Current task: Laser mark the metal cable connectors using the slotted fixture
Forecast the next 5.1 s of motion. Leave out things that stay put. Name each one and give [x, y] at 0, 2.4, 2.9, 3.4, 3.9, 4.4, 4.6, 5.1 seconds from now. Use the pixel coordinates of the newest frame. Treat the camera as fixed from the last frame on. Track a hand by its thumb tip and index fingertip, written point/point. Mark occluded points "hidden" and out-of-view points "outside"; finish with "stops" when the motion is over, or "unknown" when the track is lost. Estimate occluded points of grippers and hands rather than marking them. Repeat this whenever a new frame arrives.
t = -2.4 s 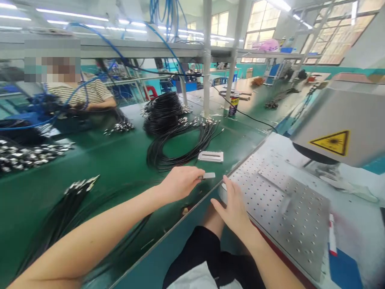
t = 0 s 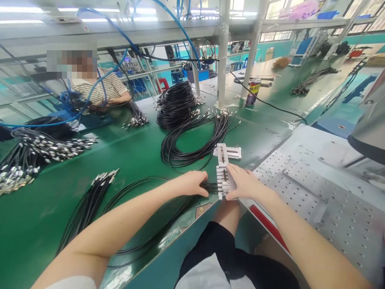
bunch of black cables with metal connectors: [135, 189] [65, 252] hidden hidden hidden hidden hidden hidden
bunch of black cables with metal connectors: hidden hidden hidden hidden hidden [183, 127] [189, 130] [192, 135]
left hand: [207, 191]/[205, 183] [97, 166]/[98, 163] [196, 167]/[190, 162] [193, 160]/[192, 161] [202, 154]/[205, 154] [194, 122]/[191, 125] [197, 130]/[197, 131] [195, 158]/[202, 151]

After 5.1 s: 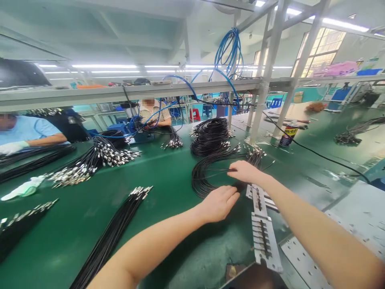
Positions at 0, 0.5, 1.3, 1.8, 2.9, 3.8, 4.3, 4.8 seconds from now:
bunch of black cables with metal connectors: [227, 171] [229, 164] [241, 126] [233, 147] [224, 145] outside outside outside
left hand: [230, 198]/[237, 192] [226, 193]/[227, 181] [226, 196]/[228, 188] [210, 161]/[206, 158] [211, 153]/[217, 167] [237, 181]/[243, 188] [221, 134]/[225, 136] [244, 179]/[236, 191]
right hand: [229, 172]/[230, 174] [233, 164]/[231, 166] [238, 106]/[237, 116] [223, 144]/[234, 146] [221, 152]/[222, 160] outside outside [254, 203]/[246, 180]

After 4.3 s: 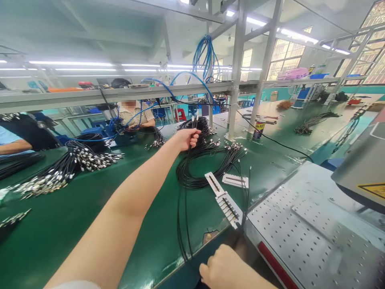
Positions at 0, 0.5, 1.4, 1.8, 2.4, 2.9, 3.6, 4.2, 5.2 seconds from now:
slotted metal fixture with hinged lid: [227, 206] [227, 206] [227, 206] [227, 206] [227, 206] [227, 210] [282, 233] [281, 225] [280, 228]
bunch of black cables with metal connectors: [196, 265] [161, 246] [169, 246] [157, 265] [162, 273] [161, 261] [175, 207] [188, 205] [179, 204]
left hand: [196, 130]/[199, 132] [206, 160]/[202, 170] [197, 153]/[199, 155] [208, 163]/[207, 168] [210, 187]/[208, 190] [211, 194]/[210, 200] [264, 233]/[267, 229] [270, 233]/[265, 237] [273, 212]/[269, 215]
right hand: [206, 280]/[212, 276] [214, 176]/[211, 163] [242, 195]/[236, 196] [221, 190]/[222, 194] [196, 228]/[190, 227] [218, 190]/[223, 191] [273, 203]/[278, 209] [289, 248]/[282, 237] [296, 223]/[288, 219]

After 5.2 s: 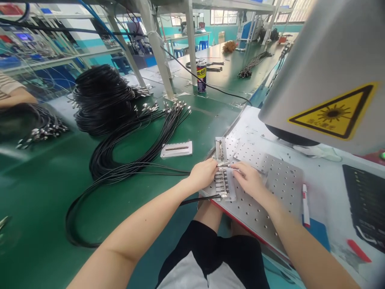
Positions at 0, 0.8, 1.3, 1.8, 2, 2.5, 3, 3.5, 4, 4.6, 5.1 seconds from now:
bunch of black cables with metal connectors: [71, 225] [74, 223] [72, 219] [64, 229] [63, 230] [68, 223] [74, 218] [69, 224] [67, 226] [73, 220] [66, 227]
left hand: [217, 168]/[214, 172] [211, 171]/[211, 173] [211, 173]/[215, 175] [211, 172]/[215, 171] [206, 169]/[209, 170] [204, 172]/[207, 174] [212, 177]/[214, 177] [209, 178]/[212, 177] [211, 179]/[211, 181] [215, 182]/[218, 181] [209, 198]/[206, 196]
right hand: [236, 171]/[229, 169] [232, 170]/[225, 173] [234, 176]/[226, 176] [239, 178]/[226, 173] [242, 177]/[229, 169] [240, 178]/[225, 175] [239, 180]/[225, 176] [238, 179]/[225, 175] [242, 181]/[227, 177] [238, 180]/[226, 180] [241, 185]/[226, 180]

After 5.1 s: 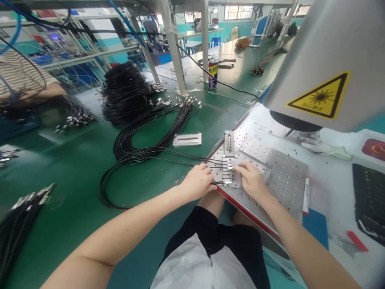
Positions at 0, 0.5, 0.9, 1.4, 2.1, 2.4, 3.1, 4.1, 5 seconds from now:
bunch of black cables with metal connectors: [103, 189] [109, 190] [113, 188] [115, 184] [113, 188] [115, 188] [114, 185] [120, 183] [111, 187]
left hand: [215, 183]/[212, 181] [214, 173]/[214, 176] [216, 173]/[218, 175] [222, 176]/[226, 174] [219, 176]/[219, 179] [221, 177]/[221, 179] [212, 184]/[211, 187] [223, 184]/[225, 181] [226, 184]/[226, 183]
right hand: [245, 175]/[232, 170] [248, 176]/[234, 170] [247, 177]/[233, 173] [244, 177]/[233, 175] [251, 181]/[236, 175] [248, 181]/[234, 176] [250, 182]/[237, 175] [250, 183]/[237, 180] [248, 160]/[238, 151]

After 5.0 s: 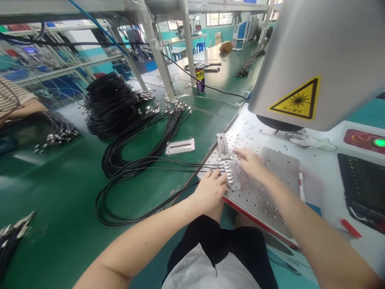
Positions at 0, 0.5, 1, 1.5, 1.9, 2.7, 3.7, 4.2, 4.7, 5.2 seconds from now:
slotted metal fixture with hinged lid: [229, 171] [228, 171] [229, 174] [238, 169] [247, 163] [248, 165] [245, 163] [247, 164] stops
bunch of black cables with metal connectors: [100, 207] [101, 203] [98, 208] [114, 205] [148, 195] [148, 196] [145, 199] [147, 199] [153, 192] [156, 189]
white and red marker pen: [301, 187] [301, 187] [301, 187] [301, 187] [301, 187] [303, 192] [266, 157] [270, 160] [286, 167] [310, 195]
left hand: [223, 187]/[223, 186] [222, 187]/[225, 185] [218, 169]/[224, 168] [224, 161]/[229, 160] [229, 163]/[234, 162] [232, 164]/[231, 166] stops
right hand: [242, 160]/[232, 152] [227, 136]/[225, 129] [238, 191]/[234, 188] [241, 181]/[243, 181] [261, 173]/[259, 174] [316, 195]/[298, 187] [251, 155]/[249, 162] [255, 159]/[256, 167] [269, 166]/[269, 173] [316, 193]/[302, 183]

